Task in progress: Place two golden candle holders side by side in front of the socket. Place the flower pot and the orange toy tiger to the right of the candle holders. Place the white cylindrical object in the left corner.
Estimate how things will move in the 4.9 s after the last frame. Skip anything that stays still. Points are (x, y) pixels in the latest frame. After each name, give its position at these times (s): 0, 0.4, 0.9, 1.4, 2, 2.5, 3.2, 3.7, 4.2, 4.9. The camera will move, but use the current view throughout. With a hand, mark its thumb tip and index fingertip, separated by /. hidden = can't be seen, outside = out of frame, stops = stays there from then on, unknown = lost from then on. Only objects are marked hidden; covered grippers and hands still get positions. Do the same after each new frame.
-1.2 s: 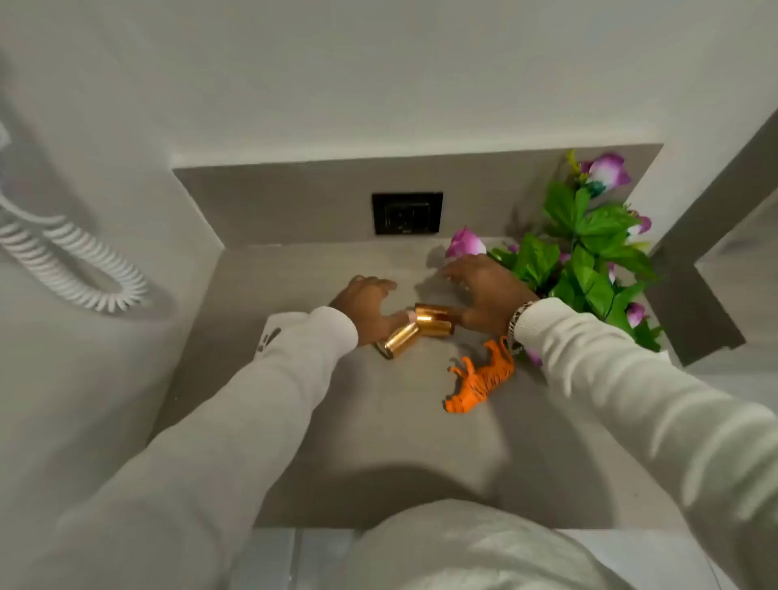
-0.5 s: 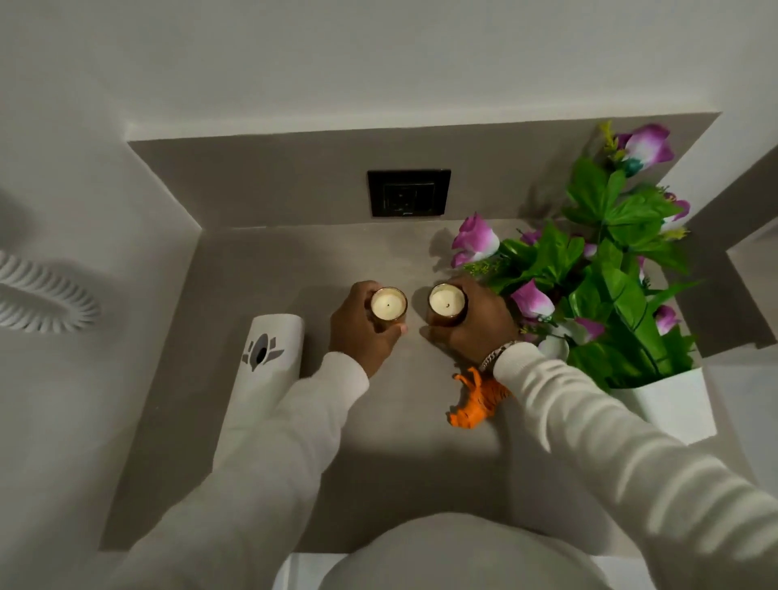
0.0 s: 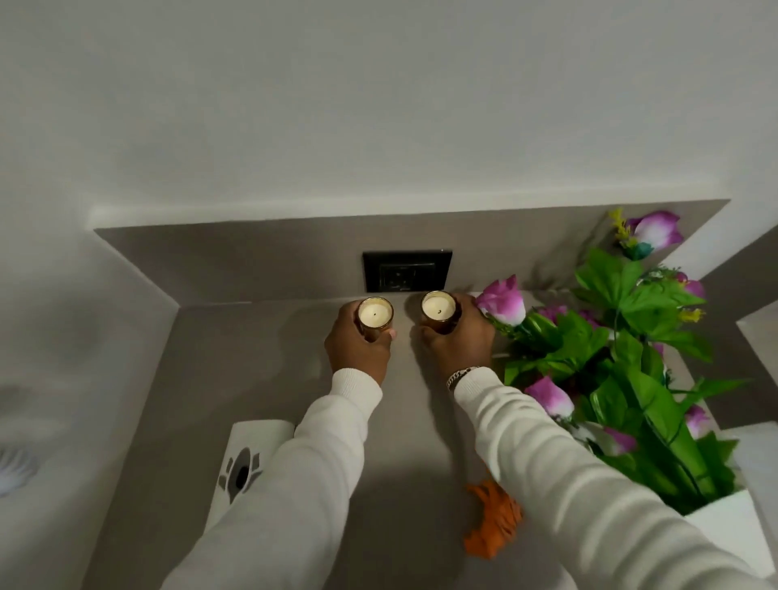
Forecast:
orange toy tiger: (496, 518) (496, 518) (530, 479) (554, 467) (562, 389) (543, 335) (539, 329) stops
white pot of purple flowers: (632, 395) (632, 395) (629, 407) outside (734, 311) (704, 255) (652, 296) stops
white cylindrical air freshener: (243, 480) (243, 480) (243, 480) (243, 480) (243, 480) (243, 480) (259, 492) (196, 474) (204, 433) (150, 295)
left hand: (395, 332)/(370, 307) (389, 330)/(359, 296) (533, 522)/(503, 470) (556, 463)/(561, 496) (574, 384)/(582, 392) (553, 329)/(542, 339) (291, 497)/(229, 467) (257, 453)/(167, 436) (267, 450)/(185, 436) (214, 321)/(147, 327)
right hand: (421, 328)/(441, 305) (424, 352)/(457, 310) (651, 528)/(723, 473) (657, 483)/(718, 475) (641, 388)/(707, 353) (629, 334)/(701, 298) (371, 511)/(370, 449) (321, 505)/(324, 433) (291, 468)/(298, 397) (279, 424)/(287, 365)

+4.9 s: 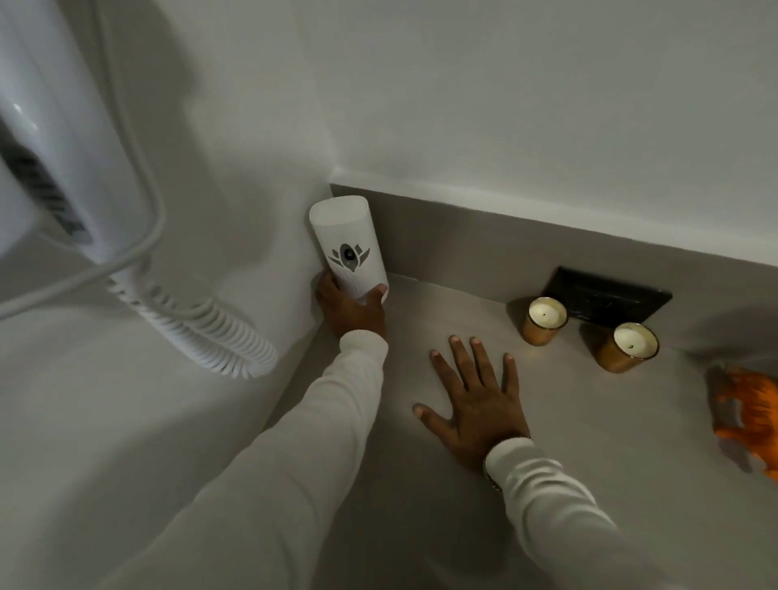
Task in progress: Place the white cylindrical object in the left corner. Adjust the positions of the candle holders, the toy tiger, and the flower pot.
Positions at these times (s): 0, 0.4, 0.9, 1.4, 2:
golden candle holder: (542, 321) (542, 321) (542, 321) (543, 316) (571, 339)
golden candle holder: (626, 348) (626, 348) (626, 348) (637, 342) (671, 365)
left hand: (388, 289)/(335, 276) (384, 285)/(329, 283) (537, 356)/(514, 314) (556, 338)/(532, 311) (722, 455)/(700, 393)
right hand: (420, 403)/(438, 350) (425, 398)/(439, 350) (575, 381)/(634, 371) (603, 353)/(644, 346) outside

